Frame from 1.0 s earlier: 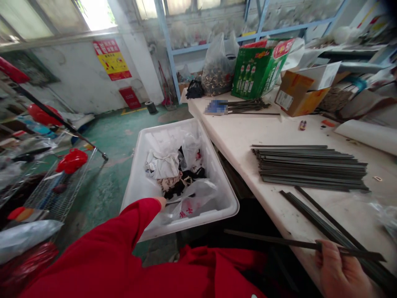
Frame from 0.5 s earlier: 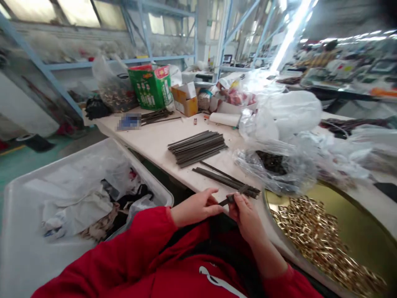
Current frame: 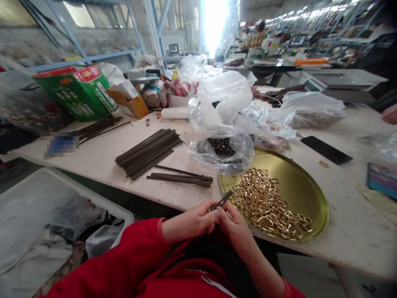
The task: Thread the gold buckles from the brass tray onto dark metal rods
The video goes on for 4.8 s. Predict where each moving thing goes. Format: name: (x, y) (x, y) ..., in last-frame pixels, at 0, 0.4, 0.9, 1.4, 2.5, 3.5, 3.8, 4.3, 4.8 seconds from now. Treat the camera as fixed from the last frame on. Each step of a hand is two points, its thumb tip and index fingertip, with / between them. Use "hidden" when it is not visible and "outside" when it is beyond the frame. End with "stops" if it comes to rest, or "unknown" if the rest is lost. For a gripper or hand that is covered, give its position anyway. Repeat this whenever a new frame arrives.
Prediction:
dark flat rod: (217, 206) (212, 201) (214, 202) (210, 201) (222, 209) (209, 215) (211, 220) (210, 215) (212, 221)
gold buckle: hidden (236, 214) (224, 205) (218, 212) (240, 207) (219, 216) (219, 217) (220, 215) (213, 216)
left hand: (220, 212)/(224, 212) (210, 205)/(214, 210) (220, 207)/(217, 215) (216, 206)/(215, 212) (218, 209)/(216, 220) (217, 217)/(214, 219) (219, 224)/(217, 223) (216, 218)/(213, 224) (218, 221)/(213, 225)
right hand: (216, 209)/(216, 210) (238, 201)/(226, 199) (229, 199)/(228, 190) (215, 209)/(217, 204) (242, 207)/(244, 199) (223, 218)/(223, 218) (223, 218)/(225, 218) (218, 219)/(220, 220) (213, 232)/(214, 226)

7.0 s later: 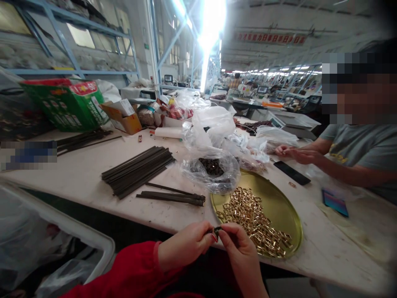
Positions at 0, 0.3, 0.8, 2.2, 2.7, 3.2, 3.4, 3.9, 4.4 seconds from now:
dark flat rod: (212, 233) (213, 231) (213, 230) (213, 229) (211, 231) (212, 222) (213, 218) (203, 204) (203, 187)
left hand: (216, 233)/(212, 243) (214, 232)/(211, 240) (215, 232)/(213, 240) (213, 233)/(214, 245) (211, 227)/(214, 212) (218, 221)/(220, 228) (215, 216)/(212, 224) (205, 201)/(203, 210) (204, 186)/(203, 194)
right hand: (220, 231)/(221, 229) (222, 228)/(221, 229) (222, 232)/(220, 230) (223, 229)/(221, 231) (217, 226)/(217, 229) (216, 217)/(214, 215) (213, 210)/(212, 210) (217, 168)/(215, 167) (216, 168)/(215, 172)

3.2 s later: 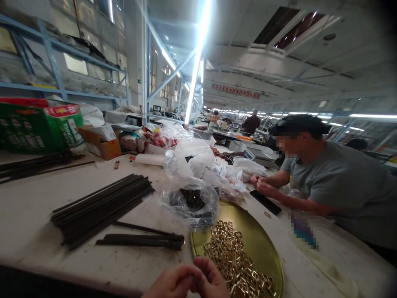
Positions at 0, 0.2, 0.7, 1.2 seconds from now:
dark flat rod: (191, 278) (192, 272) (181, 252) (183, 228)
left hand: (197, 277)/(199, 287) (194, 270)/(190, 282) (184, 247)/(181, 259) (183, 228)/(182, 239)
right hand: (195, 270)/(194, 266) (192, 260)/(192, 259) (198, 202)/(197, 201) (197, 205)/(196, 208)

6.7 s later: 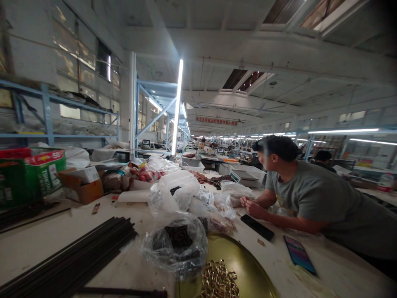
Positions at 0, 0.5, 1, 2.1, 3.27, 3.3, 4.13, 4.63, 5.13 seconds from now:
right hand: (278, 143)/(256, 157) (261, 201)/(234, 209) outside outside outside outside outside outside outside

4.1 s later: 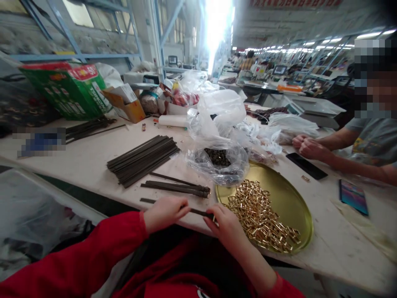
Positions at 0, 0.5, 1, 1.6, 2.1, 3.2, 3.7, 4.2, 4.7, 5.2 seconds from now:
dark flat rod: (181, 208) (175, 197) stops
gold buckle: (215, 219) (208, 202) stops
dark flat rod: hidden hidden (172, 160) (208, 207) (206, 208) (204, 222) (203, 220) (207, 220) (209, 227) (201, 220)
small dark keeper loop: hidden hidden hidden hidden hidden hidden hidden hidden (219, 243) (217, 212)
left hand: (190, 209)/(186, 214) (163, 166)/(162, 167) (166, 169)/(170, 166) (206, 214)/(213, 211) (208, 212)/(210, 204) (206, 227)/(206, 227) (203, 226)/(206, 227) (205, 229)/(209, 230) (204, 235)/(211, 236) (206, 222)/(213, 218)
right hand: (206, 220)/(206, 219) (201, 215)/(201, 206) (213, 212)/(214, 198) (222, 188)/(213, 192) (210, 195)/(212, 205) (206, 221)/(203, 221) (207, 221)/(206, 222) (210, 223)/(212, 227) (217, 242)/(223, 250) (216, 210)/(218, 223)

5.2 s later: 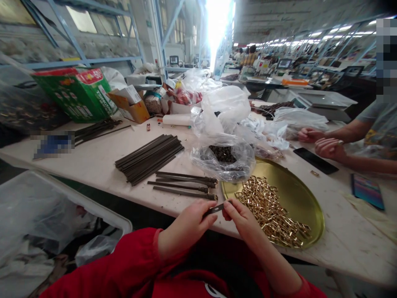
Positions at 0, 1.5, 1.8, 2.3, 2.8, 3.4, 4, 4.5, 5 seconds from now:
dark flat rod: (209, 212) (215, 184) (215, 200) (216, 201) (218, 211) (218, 214) (220, 196) (224, 194) (218, 208)
gold buckle: hidden hidden hidden hidden hidden hidden (246, 187) (237, 196) (233, 209)
small dark keeper loop: (225, 204) (227, 183) (227, 196) (227, 197) (221, 209) hidden hidden hidden hidden
left hand: (214, 214)/(221, 210) (211, 187)/(208, 191) (209, 201)/(208, 205) (211, 204)/(211, 207) (214, 214)/(214, 222) (215, 217)/(221, 216) (220, 196)/(219, 205) (228, 197)/(227, 205) (234, 213)/(227, 216)
right hand: (224, 202)/(226, 215) (231, 182)/(227, 178) (230, 197)/(226, 189) (230, 200)/(231, 200) (222, 214)/(221, 207) (217, 217)/(218, 211) (249, 189)/(250, 194) (238, 196)/(237, 197) (234, 206)/(232, 202)

